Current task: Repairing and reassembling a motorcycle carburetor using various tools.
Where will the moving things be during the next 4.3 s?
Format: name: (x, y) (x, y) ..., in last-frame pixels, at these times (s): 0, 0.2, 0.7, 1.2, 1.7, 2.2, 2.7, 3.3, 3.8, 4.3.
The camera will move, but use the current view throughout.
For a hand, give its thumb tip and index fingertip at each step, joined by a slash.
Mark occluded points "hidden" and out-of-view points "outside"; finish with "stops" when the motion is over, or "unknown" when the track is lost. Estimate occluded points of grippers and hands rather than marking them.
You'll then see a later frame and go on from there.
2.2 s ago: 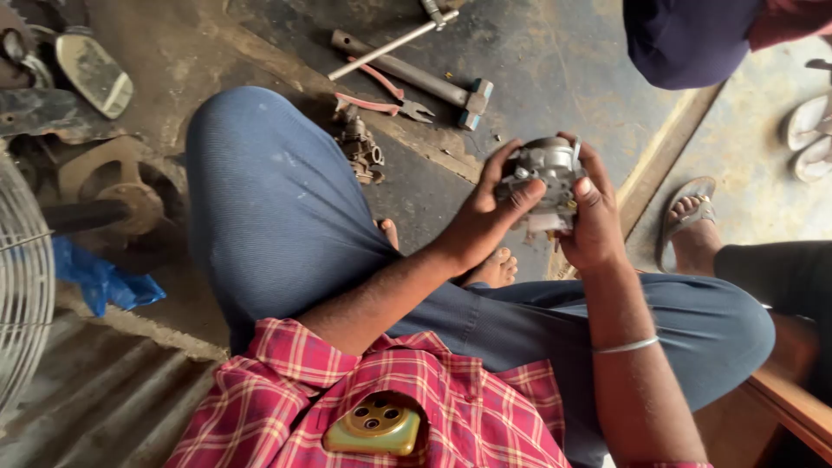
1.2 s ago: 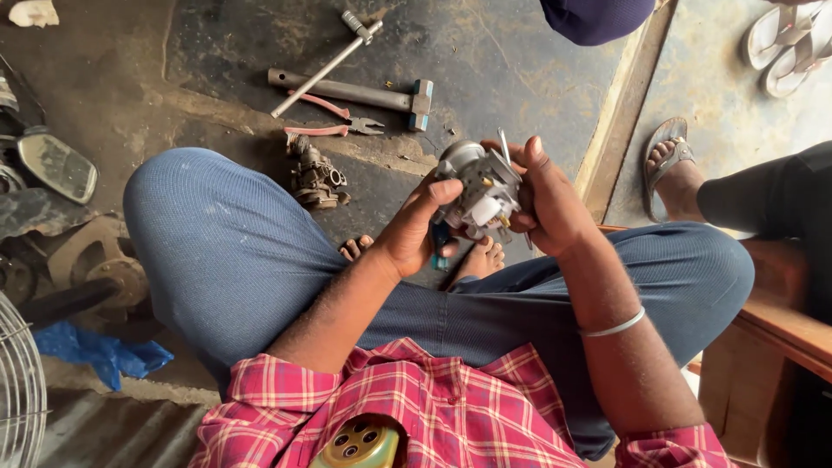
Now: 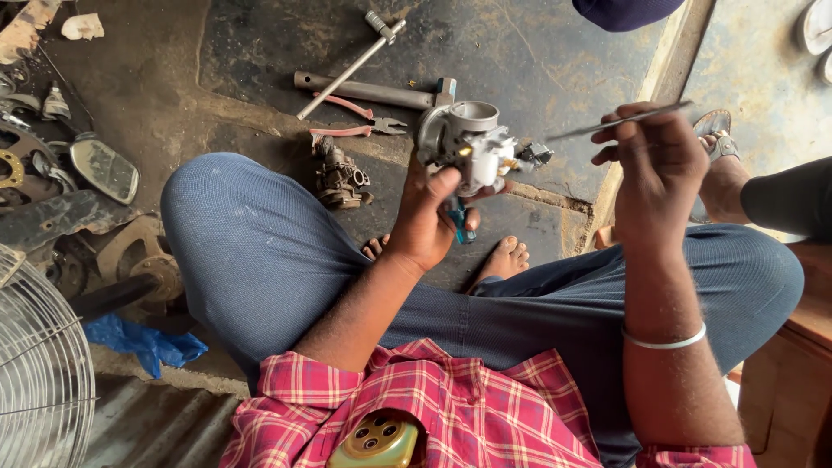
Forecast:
silver carburetor body: (465, 147) (454, 136) (443, 134) (441, 136) (445, 139) (445, 139) (449, 144) (440, 136) stops
thin steel screwdriver shaft: (619, 122) (649, 135) (571, 184) (551, 196) (575, 182) (575, 182) (562, 188) (556, 189) (527, 204) (526, 204)
teal screwdriver handle: (459, 221) (443, 203) (431, 197) stops
left hand: (453, 174)/(457, 125) (470, 181)/(419, 113) (465, 178)/(411, 117) (472, 181)/(396, 119) (474, 184)/(401, 122) (473, 186)/(400, 122) (474, 191)/(402, 131) (463, 176)/(397, 120) (470, 181)/(400, 121) (472, 185)/(400, 122)
right hand: (627, 124)/(621, 121) (657, 135)/(662, 124) (567, 195)/(590, 187) (534, 204)/(572, 200) (573, 191)/(599, 183) (570, 187)/(597, 182) (556, 192)/(584, 186) (568, 156)/(559, 144) (510, 187)/(509, 162) (513, 184)/(508, 164)

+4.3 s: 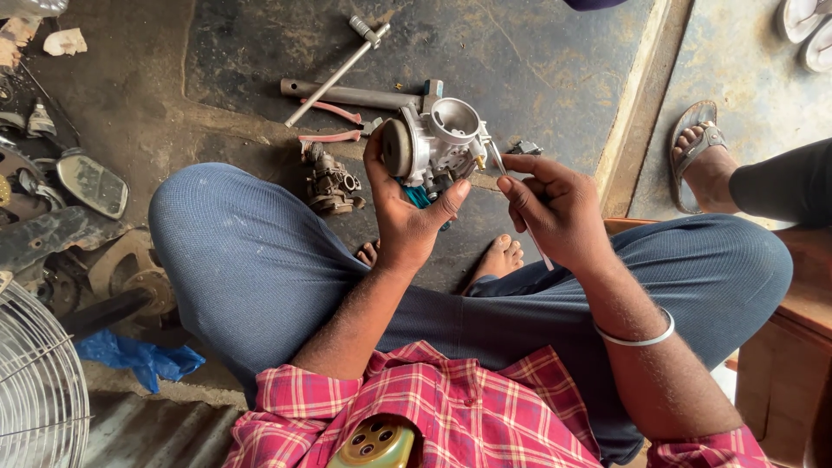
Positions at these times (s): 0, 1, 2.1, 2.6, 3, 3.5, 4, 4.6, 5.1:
silver carburetor body: (433, 143) (439, 151) (398, 274) (428, 296) (453, 313) (444, 321) (440, 328) (446, 363) (443, 364)
thin steel screwdriver shaft: (519, 204) (517, 210) (528, 321) (501, 313) (507, 342) (515, 377) (517, 383) (526, 370) (506, 367)
teal screwdriver handle: (421, 200) (415, 202) hidden (410, 366) hidden hidden hidden hidden hidden
white plastic carburetor float: hidden hidden (446, 286) (444, 326) (466, 335) (445, 348) (445, 362) (449, 395) (447, 400)
left hand: (463, 187)/(390, 126) (464, 194)/(397, 128) (411, 312)/(346, 219) (404, 323)/(427, 273) (426, 328)/(418, 249) (424, 341)/(453, 274) (433, 358)/(453, 284) (429, 388)/(458, 330) (430, 387)/(459, 326)
right hand: (504, 185)/(499, 165) (499, 189)/(497, 171) (525, 305)/(516, 294) (465, 359)/(467, 291) (490, 350)/(493, 301) (462, 372)/(473, 322) (462, 390)/(472, 332) (484, 383)/(493, 373) (468, 381)/(479, 374)

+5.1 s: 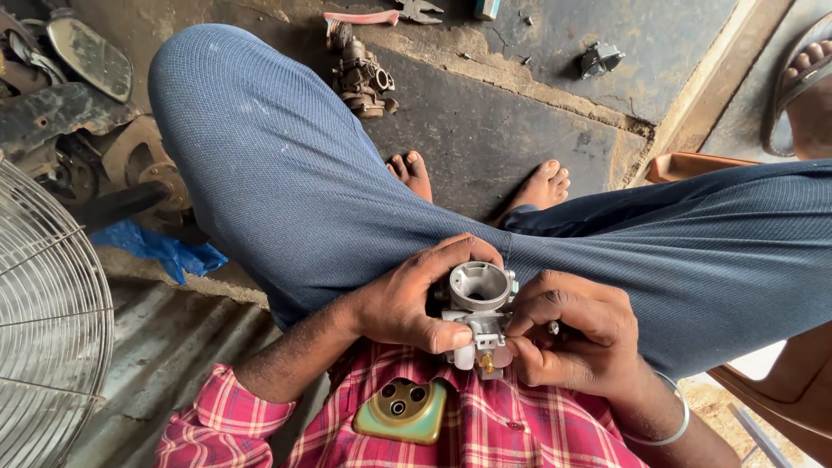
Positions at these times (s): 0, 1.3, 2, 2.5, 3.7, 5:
silver carburetor body: (477, 315) (482, 318) (480, 318) (479, 317) (458, 124) (473, 139)
thin steel screwdriver shaft: (554, 328) (544, 341) (575, 343) (562, 344) (617, 181) (584, 147)
white plastic carburetor float: (478, 354) (480, 352) (479, 350) (478, 347) (491, 135) (510, 134)
left hand: (462, 342)/(496, 271) (471, 343)/(499, 274) (471, 337)/(498, 272) (474, 333)/(498, 274) (491, 146)/(430, 81) (495, 146)/(445, 110)
right hand: (506, 337)/(520, 332) (503, 342)/(521, 328) (513, 339)/(575, 338) (505, 336)/(571, 333) (611, 218)/(623, 177) (583, 182)/(582, 158)

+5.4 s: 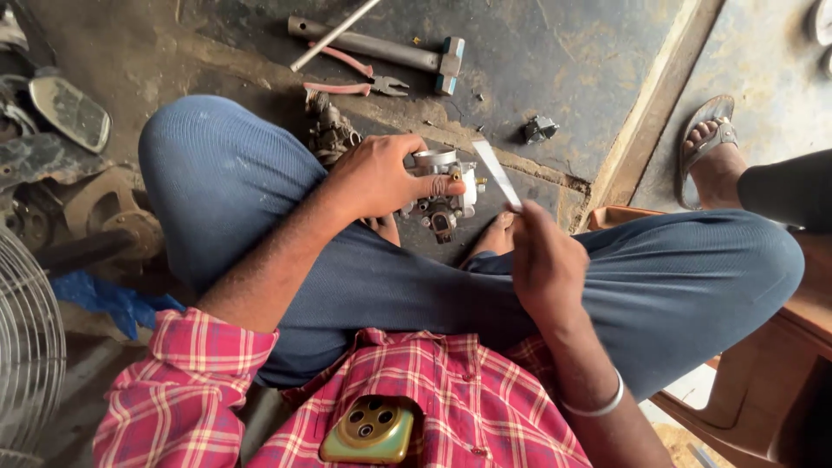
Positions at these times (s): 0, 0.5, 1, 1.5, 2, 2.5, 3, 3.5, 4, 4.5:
silver carburetor body: (442, 191) (438, 191) (439, 193) (436, 192) (444, 238) (450, 251) (447, 259) (447, 261) (444, 259) (429, 118)
thin steel screwdriver shaft: (510, 195) (497, 201) (495, 202) (501, 203) (597, 208) (590, 221) (582, 226) (579, 224) (604, 216) (542, 53)
white plastic carburetor float: (469, 187) (467, 189) (467, 191) (464, 191) (462, 243) (465, 257) (462, 266) (462, 268) (455, 266) (437, 107)
left hand: (460, 192)/(419, 163) (457, 193)/(420, 163) (458, 195)/(422, 166) (455, 193)/(418, 163) (443, 241)/(450, 198) (433, 238)/(469, 223) (433, 247)/(467, 228) (431, 254)/(467, 227) (413, 261)/(466, 223) (388, 134)/(424, 83)
right hand: (516, 222)/(520, 203) (503, 222)/(507, 205) (499, 223)/(507, 206) (505, 223)/(510, 205) (551, 216)/(554, 217) (502, 243)/(555, 229) (499, 252)/(551, 235) (497, 259)/(554, 236) (530, 252)/(581, 231) (513, 107)/(528, 86)

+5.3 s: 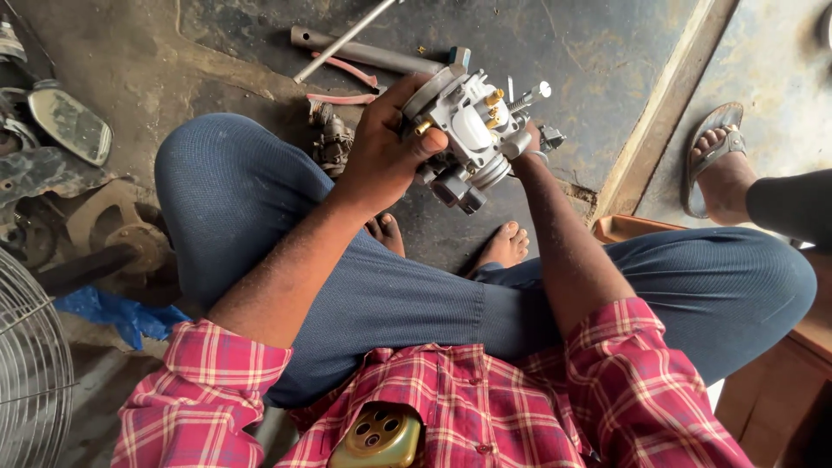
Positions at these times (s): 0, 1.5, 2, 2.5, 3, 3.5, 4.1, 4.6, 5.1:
silver carburetor body: (462, 137) (474, 205) (483, 234) (482, 239) (479, 243) (476, 251) (476, 243) stops
thin steel screwdriver shaft: (511, 97) hidden (565, 210) (559, 222) (534, 230) (534, 230) (551, 224) stops
white plastic carburetor float: (478, 122) (487, 200) (494, 237) (497, 243) (497, 250) (495, 256) (492, 246) (491, 234) (499, 242)
left hand: (440, 143)/(454, 94) (452, 220)/(479, 154) (467, 239)/(497, 189) (470, 241)/(497, 189) (468, 246)/(498, 199) (464, 252)/(501, 211) (454, 240)/(497, 206) (463, 230)/(495, 193) (460, 237)/(496, 196)
right hand: (521, 113)/(504, 113) (587, 190)/(602, 182) (534, 243)/(526, 202) (537, 238)/(540, 216) (537, 244)/(526, 221) (525, 254)/(523, 232) (531, 237)/(544, 218) (527, 234)/(543, 214) (532, 234)/(551, 217)

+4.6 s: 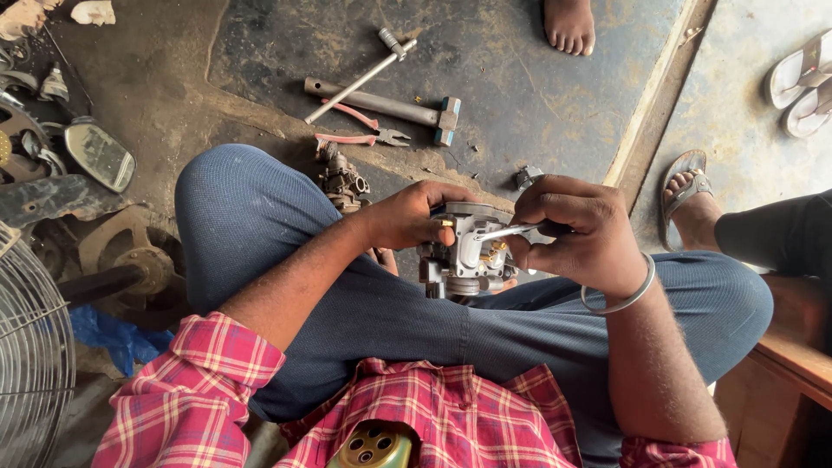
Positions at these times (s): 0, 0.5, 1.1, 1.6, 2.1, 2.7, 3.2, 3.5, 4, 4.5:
silver carburetor body: (469, 250) (468, 256) (464, 256) (463, 258) (441, 239) (449, 242) (454, 168) (485, 191) (489, 190) (491, 199)
thin steel screwdriver shaft: (523, 229) (527, 232) (554, 225) (584, 149) (510, 138) (500, 153) (604, 99) (545, 226) (535, 188) (541, 202)
teal screwdriver handle: hidden hidden hidden hidden hidden hidden (397, 222) (464, 270) (458, 256) (456, 256)
white plastic carburetor float: (478, 250) (486, 257) (506, 251) (536, 172) (493, 155) (483, 164) hidden hidden hidden hidden
left hand: (450, 241)/(483, 214) (448, 248)/(484, 218) (446, 250)/(482, 221) (445, 258)/(480, 222) (404, 236)/(457, 200) (412, 240)/(466, 199) (409, 153)/(432, 179) (446, 158)/(507, 211) (439, 155)/(502, 204) (440, 161)/(504, 204)
right hand: (509, 245)/(522, 226) (514, 245)/(530, 229) (532, 237)/(554, 225) (567, 164)/(579, 161) (509, 154)/(513, 148) (493, 159)/(501, 150) (606, 90)/(597, 99) (556, 214)/(533, 188) (526, 198)/(511, 185) (530, 210)/(514, 190)

